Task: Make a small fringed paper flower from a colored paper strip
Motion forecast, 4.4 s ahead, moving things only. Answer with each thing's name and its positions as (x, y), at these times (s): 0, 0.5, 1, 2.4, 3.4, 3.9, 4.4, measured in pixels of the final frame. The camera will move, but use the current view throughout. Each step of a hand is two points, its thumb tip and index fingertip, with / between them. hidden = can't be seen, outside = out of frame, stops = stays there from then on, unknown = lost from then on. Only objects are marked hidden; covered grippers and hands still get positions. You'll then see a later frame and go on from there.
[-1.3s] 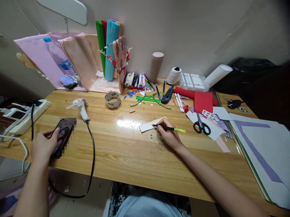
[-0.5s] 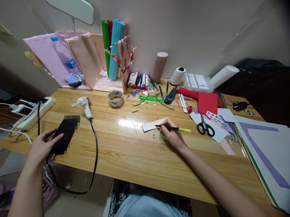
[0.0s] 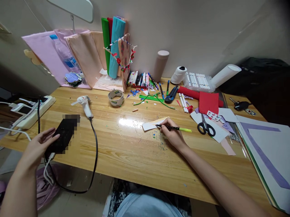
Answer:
left hand: (61, 134)/(56, 127) (65, 136)/(56, 127) (56, 136)/(55, 128) (148, 131)/(148, 123) (147, 131)/(146, 126) (64, 134)/(53, 130) (62, 141)/(50, 136)

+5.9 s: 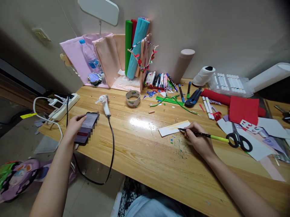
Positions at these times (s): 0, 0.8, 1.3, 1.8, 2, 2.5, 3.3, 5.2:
left hand: (88, 116)/(86, 115) (89, 116)/(86, 115) (91, 123)/(86, 115) (90, 121)/(84, 116) (85, 117)/(81, 115) (170, 140)/(165, 125) (167, 135)/(167, 128) (169, 137)/(166, 128)

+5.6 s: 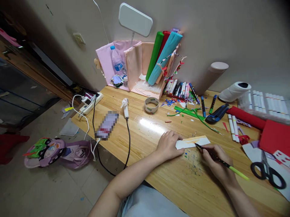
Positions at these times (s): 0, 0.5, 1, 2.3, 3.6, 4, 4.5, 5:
black marker with yellow-green end: (222, 162) (224, 158) (222, 157) (229, 159) (232, 157) (234, 157) (235, 157) (232, 159)
right hand: (204, 150)/(204, 148) (208, 147)/(207, 146) (208, 148)/(205, 144) (214, 149)/(212, 145) (221, 147)/(217, 143) (221, 148)/(218, 144) (221, 147)/(216, 143) (220, 148)/(217, 146)

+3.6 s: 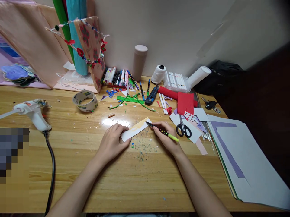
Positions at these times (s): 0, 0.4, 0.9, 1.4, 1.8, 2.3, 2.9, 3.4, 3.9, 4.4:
black marker with yellow-green end: (163, 131) (164, 131) (164, 131) (163, 133) (167, 131) (165, 135) (166, 134) (170, 132) stops
right hand: (155, 127)/(152, 124) (155, 127)/(153, 124) (155, 127)/(152, 124) (155, 128)/(153, 127) (156, 128)/(155, 127) (156, 129)/(155, 130) (157, 129)/(156, 130) (160, 127)/(158, 128) stops

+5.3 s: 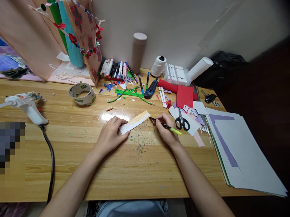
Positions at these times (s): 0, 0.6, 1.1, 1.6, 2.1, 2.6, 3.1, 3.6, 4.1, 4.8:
black marker with yellow-green end: (165, 126) (167, 125) (162, 128) (164, 125) (162, 126) (162, 125) (162, 125) (164, 124) (152, 132) (143, 139)
left hand: (128, 131)/(128, 124) (128, 132)/(128, 124) (128, 132)/(128, 124) (128, 131)/(128, 124) (128, 132)/(128, 124) (128, 131)/(127, 124) (128, 132)/(128, 124) (128, 131)/(128, 124) (133, 136)/(129, 122) (127, 134)/(122, 129)
right hand: (156, 120)/(155, 121) (157, 120)/(155, 121) (155, 121)/(153, 122) (155, 120)/(154, 121) (154, 121)/(153, 121) (153, 121)/(152, 120) (154, 120)/(153, 119) (157, 118)/(155, 117) (144, 129)/(142, 124) (137, 136)/(134, 133)

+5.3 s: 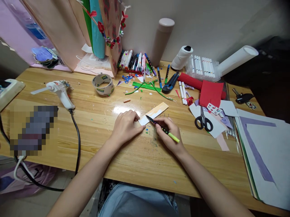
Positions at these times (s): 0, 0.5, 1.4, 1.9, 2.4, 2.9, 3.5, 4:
white paper strip partly colored yellow-orange: (153, 114) (153, 114) (153, 114) (153, 113) (155, 118) (154, 120) (154, 125) (153, 126)
black marker with yellow-green end: (163, 128) (161, 130) (160, 133) (159, 131) (170, 124) (178, 120) (175, 125) (176, 123)
left hand: (144, 125)/(139, 121) (143, 125)/(139, 121) (144, 126)/(139, 121) (145, 125)/(137, 120) (143, 124)/(138, 120) (139, 119)/(139, 120) (143, 118)/(144, 111) (149, 123)/(147, 114)
right hand: (155, 127)/(152, 122) (156, 127)/(152, 122) (155, 129)/(151, 125) (152, 130)/(148, 125) (164, 121)/(160, 115) (169, 121)/(167, 117) (164, 129)/(161, 124) (165, 125)/(162, 120)

